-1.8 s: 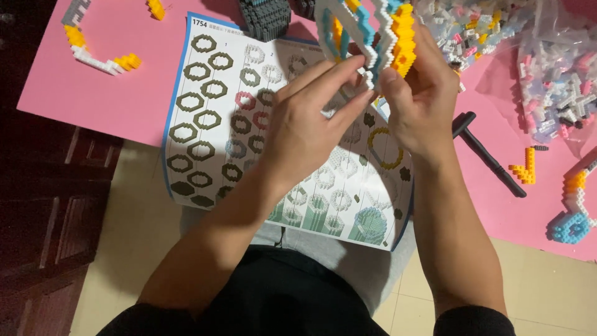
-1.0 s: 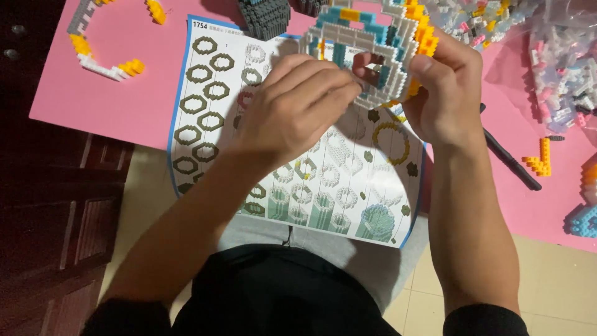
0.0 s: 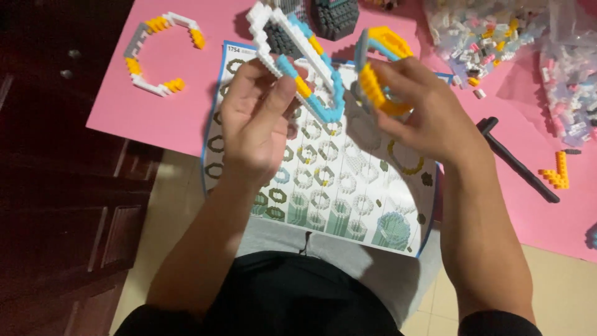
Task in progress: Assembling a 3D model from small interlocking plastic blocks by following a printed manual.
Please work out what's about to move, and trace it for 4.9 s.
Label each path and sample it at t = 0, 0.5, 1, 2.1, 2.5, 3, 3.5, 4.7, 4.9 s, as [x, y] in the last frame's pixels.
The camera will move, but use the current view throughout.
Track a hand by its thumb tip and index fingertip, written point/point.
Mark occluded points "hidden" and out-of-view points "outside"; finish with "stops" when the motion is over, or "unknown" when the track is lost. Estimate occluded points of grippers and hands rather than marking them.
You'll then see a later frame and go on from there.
white oval block frame with blue and yellow trim: [294, 63] [289, 102] [303, 130] [327, 124] [315, 108] [324, 123] [327, 129] [331, 139] [314, 133]
yellow, blue and grey block frame: [384, 70] [377, 83] stops
curved blue and yellow block strip: [319, 105] [311, 150] [320, 183] [354, 134] [410, 140] [418, 144] stops
left hand: [294, 84]/[294, 69] [280, 132]/[276, 131] [298, 178]/[308, 167] [336, 161]/[340, 142] [322, 152]/[327, 136] [319, 164]/[328, 151] [331, 167]/[327, 166] [296, 155]/[313, 153] [271, 134]/[284, 134]
right hand: [379, 106]/[374, 57] [337, 154]/[347, 135] [325, 190]/[329, 174] [359, 161]/[360, 154] [412, 154]/[415, 144] [374, 168]/[367, 148] [363, 164]/[361, 153] [357, 169]/[366, 156] [355, 167]/[359, 140]

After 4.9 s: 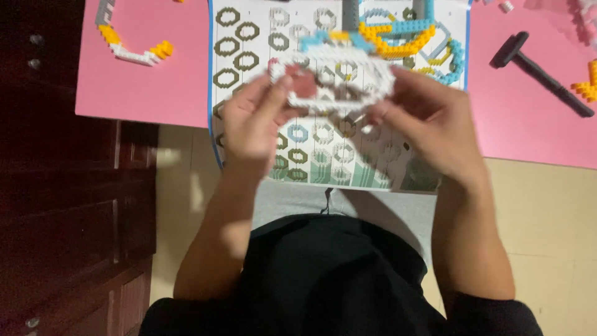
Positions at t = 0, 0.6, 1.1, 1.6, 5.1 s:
white oval block frame with blue and yellow trim: [332, 77] [280, 59] [268, 77] [274, 80] [337, 82]
curved blue and yellow block strip: [451, 71] [451, 40] [458, 42] [458, 42] [416, 47]
left hand: [284, 85]/[299, 83] [239, 57]/[245, 84] [241, 76]/[234, 59] [251, 82]/[250, 62] [325, 87]/[315, 22]
right hand: [382, 108]/[382, 77] [449, 47]/[441, 40] [278, 64]/[254, 43] [264, 67]/[255, 56] [449, 46]/[445, 52]

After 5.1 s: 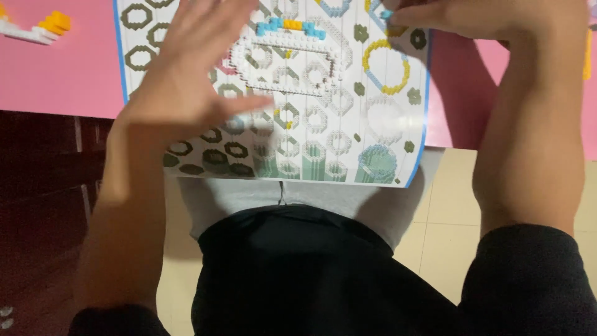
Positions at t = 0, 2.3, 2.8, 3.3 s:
white oval block frame with blue and yellow trim: [285, 63] [163, 19] [172, 22] [159, 17]
curved blue and yellow block strip: [387, 15] outside stops
left hand: [270, 70]/outside [128, 12]/outside [121, 6]/outside [136, 27]/outside

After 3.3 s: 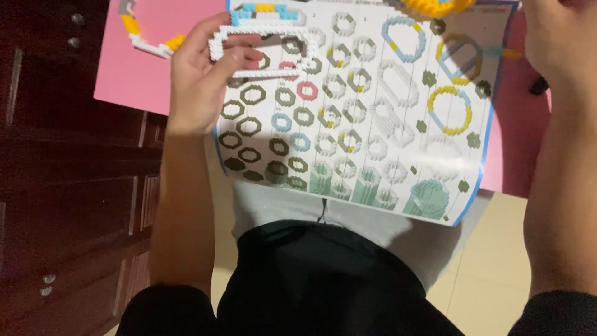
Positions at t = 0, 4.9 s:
white oval block frame with blue and yellow trim: [261, 47] [276, 61]
left hand: [239, 52]/[236, 19] [249, 47]/[238, 35]

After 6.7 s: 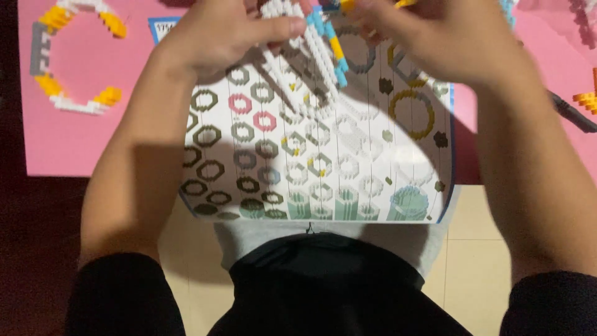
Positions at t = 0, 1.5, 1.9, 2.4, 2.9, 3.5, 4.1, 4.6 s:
white oval block frame with blue and yellow trim: [300, 58] [313, 83] [312, 90] [306, 97] [307, 97] [299, 90] [295, 45] [297, 1]
left hand: [304, 32]/[304, 8] [320, 60]/[310, 29] [321, 70]/[314, 39] [322, 80]/[322, 40] [323, 81]/[321, 39] [316, 76]/[315, 39] [321, 56]/[306, 49] [323, 40]/[317, 34]

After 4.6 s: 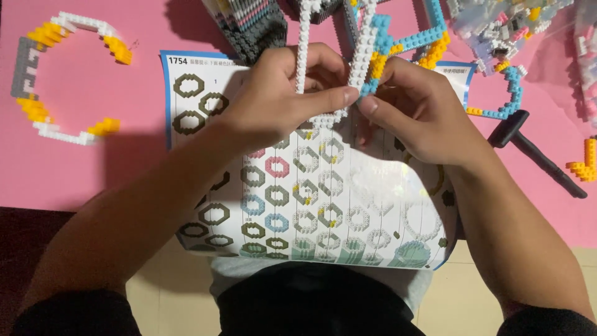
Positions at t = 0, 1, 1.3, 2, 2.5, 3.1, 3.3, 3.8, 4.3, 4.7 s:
white oval block frame with blue and yellow trim: [334, 56] [338, 63] [338, 67] [346, 70] [347, 73] [341, 69] [339, 70] [337, 66] [337, 67] [333, 69]
left hand: [357, 99]/[349, 89] [355, 105]/[348, 100] [353, 111]/[344, 107] [357, 111]/[344, 106] [357, 114]/[346, 107] [354, 111]/[349, 108] [355, 109]/[348, 107] [354, 109]/[348, 102] [352, 111]/[349, 109] [353, 111]/[330, 121]
right hand: [363, 105]/[359, 107] [364, 110]/[371, 118] [360, 117]/[368, 129] [362, 123]/[363, 136] [360, 124]/[369, 143] [361, 114]/[356, 118] [361, 113]/[363, 121] [358, 111]/[367, 126] [358, 113]/[362, 125] [356, 115]/[375, 131]

